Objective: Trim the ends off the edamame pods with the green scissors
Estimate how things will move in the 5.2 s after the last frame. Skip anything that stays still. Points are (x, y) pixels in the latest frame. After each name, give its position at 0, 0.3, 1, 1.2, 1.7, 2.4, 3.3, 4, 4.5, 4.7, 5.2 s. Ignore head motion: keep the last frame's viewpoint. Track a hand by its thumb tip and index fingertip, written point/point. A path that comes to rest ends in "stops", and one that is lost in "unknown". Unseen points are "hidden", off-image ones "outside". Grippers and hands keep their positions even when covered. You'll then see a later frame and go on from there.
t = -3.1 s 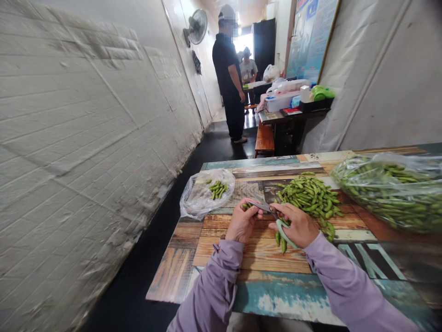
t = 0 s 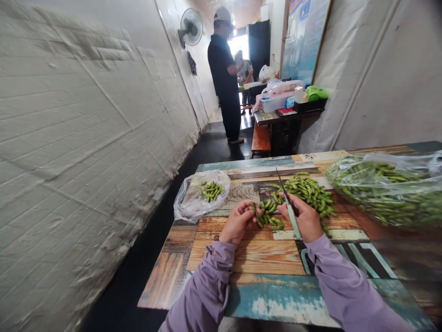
green-handled scissors: hidden (282, 211) (274, 214) (275, 214) (269, 219) (270, 219) (272, 213) (269, 219) (271, 215) (271, 214) (278, 209)
left hand: (258, 211)/(258, 207) (253, 209)/(258, 203) (255, 209)/(257, 203) (255, 209)/(259, 206) (254, 209)/(253, 206) (258, 211)/(261, 213) (251, 207)/(251, 206) (248, 208)/(245, 206) (251, 208)/(250, 206) (244, 205)/(243, 204) (257, 217)/(253, 218)

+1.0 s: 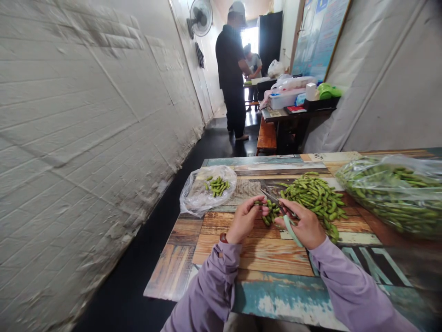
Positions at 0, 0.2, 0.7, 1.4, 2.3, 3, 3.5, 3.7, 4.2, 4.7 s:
left hand: (264, 205)/(266, 199) (264, 205)/(267, 202) (264, 205)/(262, 202) (268, 207)/(270, 209) (260, 203)/(260, 202) (257, 203)/(253, 201) (260, 204)/(259, 202) (253, 201)/(252, 199) (264, 213)/(260, 214) (269, 219)/(266, 216)

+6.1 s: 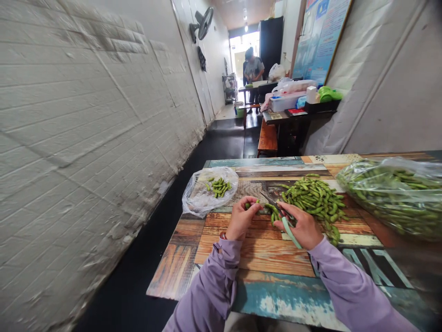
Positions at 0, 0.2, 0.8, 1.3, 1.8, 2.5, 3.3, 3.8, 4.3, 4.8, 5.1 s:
left hand: (262, 205)/(259, 203) (264, 206)/(263, 205) (266, 209)/(266, 209) (258, 202)/(252, 201) (260, 204)/(253, 202) stops

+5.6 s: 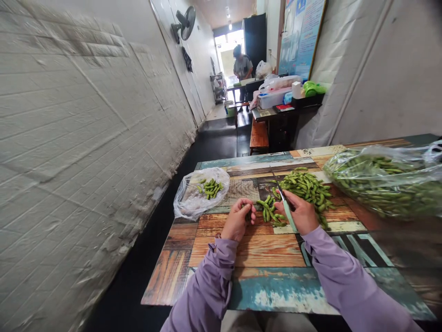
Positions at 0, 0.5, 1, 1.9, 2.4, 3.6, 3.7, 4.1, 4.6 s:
green-handled scissors: (285, 202) (280, 203) (268, 212) (269, 214) hidden hidden (284, 199) (280, 201) (272, 212)
edamame pod: hidden (252, 206) (241, 205) (241, 204) (240, 203) hidden hidden hidden hidden
left hand: (253, 205)/(250, 203) (252, 201)/(246, 203) (250, 203)/(245, 201) (252, 203)/(246, 201) (244, 201)/(240, 198) (266, 206)/(268, 207) (264, 207)/(266, 208) (257, 203)/(256, 203) (259, 205)/(261, 206)
right hand: (276, 203)/(278, 191) (272, 208)/(273, 195) (266, 221)/(263, 203) (266, 224)/(262, 208) unknown

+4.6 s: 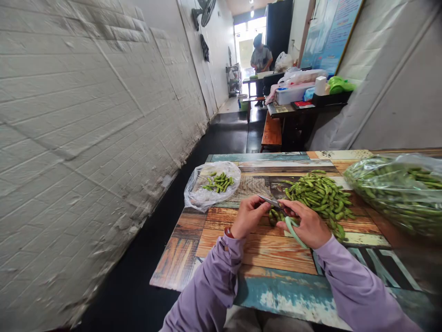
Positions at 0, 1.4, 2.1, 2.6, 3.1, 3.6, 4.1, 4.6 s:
green-handled scissors: (285, 213) (283, 213) (281, 211) (282, 212) (282, 212) (293, 203) (291, 203) (288, 207)
left hand: (272, 204)/(274, 206) (267, 202)/(264, 197) (270, 202)/(264, 200) (269, 203)/(267, 201) (271, 205)/(269, 206) (270, 211)/(270, 211) (271, 219)/(274, 218) (268, 200)/(264, 197)
right hand: (279, 222)/(278, 202) (278, 222)/(276, 204) (278, 221)/(276, 202) (278, 222)/(277, 204) (278, 222)/(276, 205) (286, 208)/(288, 194) (284, 209)/(286, 196) (281, 215)/(281, 198)

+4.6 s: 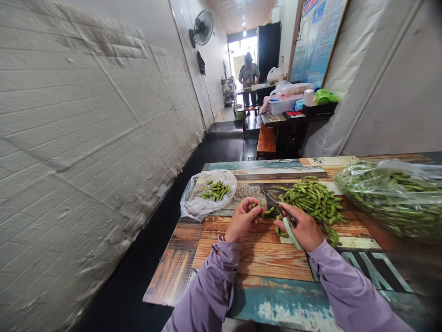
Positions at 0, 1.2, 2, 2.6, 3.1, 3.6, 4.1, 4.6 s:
edamame pod: hidden hidden hidden hidden (271, 208) (261, 200) (254, 203) (257, 206)
left hand: (263, 207)/(260, 204) (258, 204)/(255, 203) (262, 208)/(258, 206) (259, 206)/(255, 203) (271, 207)/(271, 208) (267, 204)/(263, 204) (266, 204)/(267, 204) (268, 207)/(269, 207)
right hand: (277, 221)/(277, 204) (277, 221)/(277, 206) (274, 229)/(271, 211) (275, 225)/(274, 209) (282, 213)/(284, 199) (281, 214)/(282, 200) (276, 225)/(274, 207) (277, 225)/(275, 206)

